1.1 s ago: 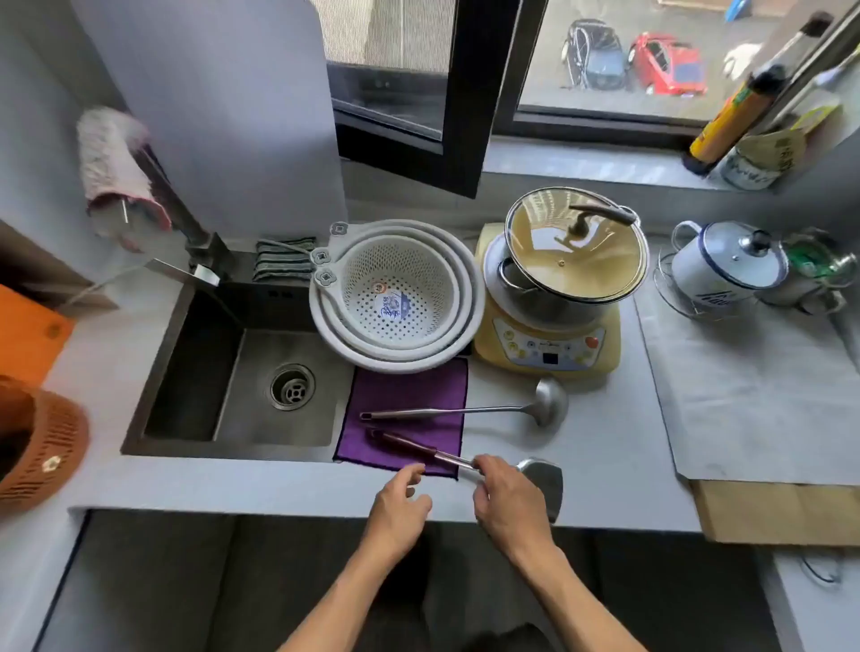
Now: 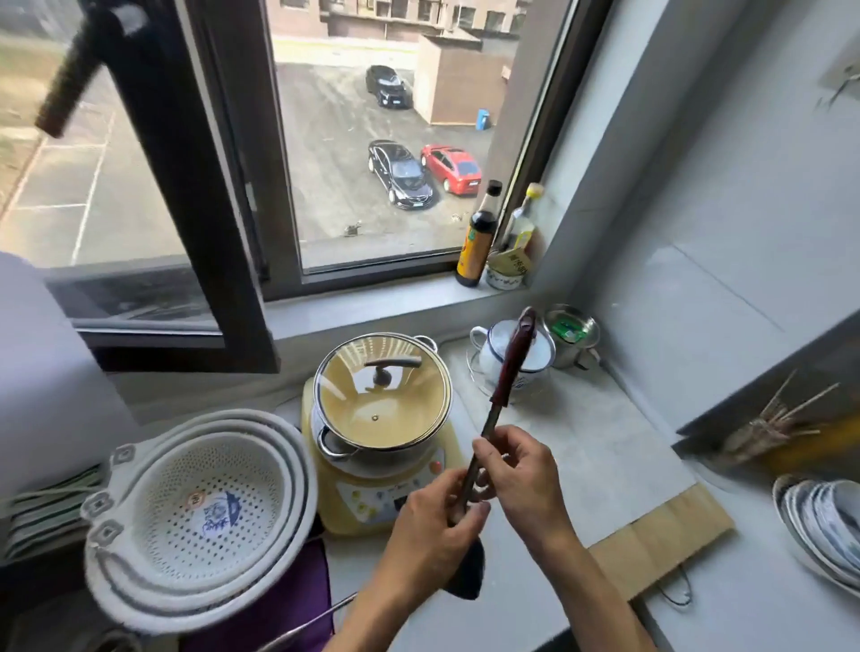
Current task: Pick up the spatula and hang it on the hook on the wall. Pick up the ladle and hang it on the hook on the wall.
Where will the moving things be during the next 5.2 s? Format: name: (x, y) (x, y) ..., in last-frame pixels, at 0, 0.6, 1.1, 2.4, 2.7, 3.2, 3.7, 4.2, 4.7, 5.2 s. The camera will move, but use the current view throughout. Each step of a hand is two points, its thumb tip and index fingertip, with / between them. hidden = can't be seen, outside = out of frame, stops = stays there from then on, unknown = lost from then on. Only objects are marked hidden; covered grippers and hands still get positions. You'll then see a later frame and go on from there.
spatula with dark red handle: (486, 437) (691, 264) (731, 210) (738, 194) stops
steel ladle: (316, 620) (316, 620) (316, 620) (316, 620) (316, 620) (341, 600) (354, 603) (503, 437) (692, 303) (788, 242)
left hand: (491, 496)/(493, 471) (694, 290)/(684, 301) (729, 228)/(720, 235) (643, 338)/(647, 301) (493, 511)/(474, 474) outside/(341, 617) outside/(353, 643) (513, 523)/(503, 481) (676, 351)/(681, 347) (748, 293)/(742, 292)
right hand: (484, 435)/(485, 447) (724, 231)/(723, 238) (762, 170)/(760, 179) (670, 312)/(678, 298) (533, 472)/(525, 451) (367, 604)/(354, 597) (384, 600)/(385, 606) (496, 472)/(499, 473) (695, 285)/(690, 292) (809, 211)/(797, 226)

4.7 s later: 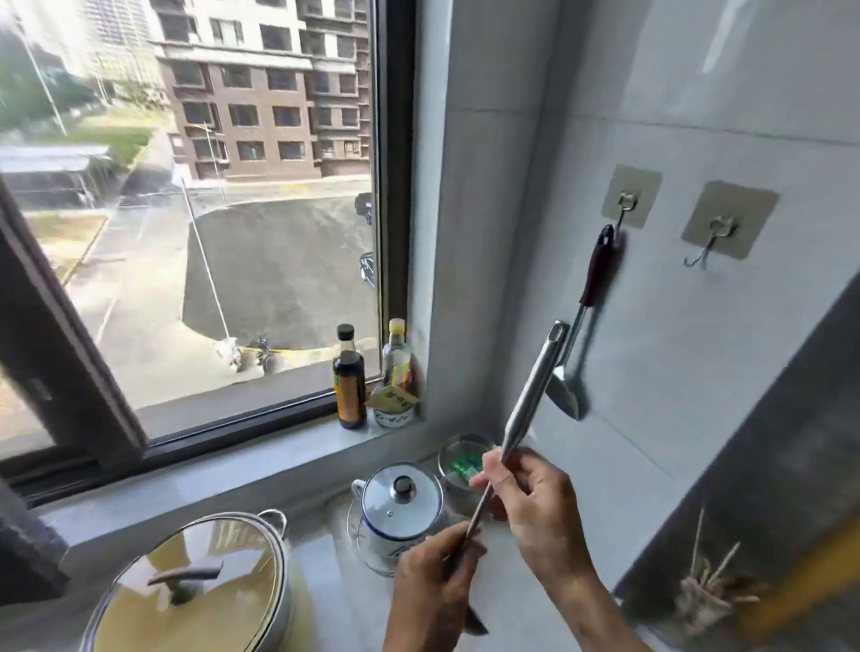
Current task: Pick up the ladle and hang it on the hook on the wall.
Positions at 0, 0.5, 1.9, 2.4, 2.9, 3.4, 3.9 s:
steel ladle: (494, 477) (607, 378) (636, 367) stops
left hand: (484, 546)/(489, 539) (583, 443)/(579, 441) (593, 438)/(602, 438) (569, 422)/(574, 389) (556, 398)/(567, 348) (553, 405)/(563, 354) (553, 405)/(564, 357)
right hand: (488, 458)/(482, 468) (608, 350)/(601, 367) (620, 377)/(618, 375) (638, 391)/(645, 383) (640, 438)/(618, 389) (641, 441)/(619, 393) (634, 444)/(618, 394)

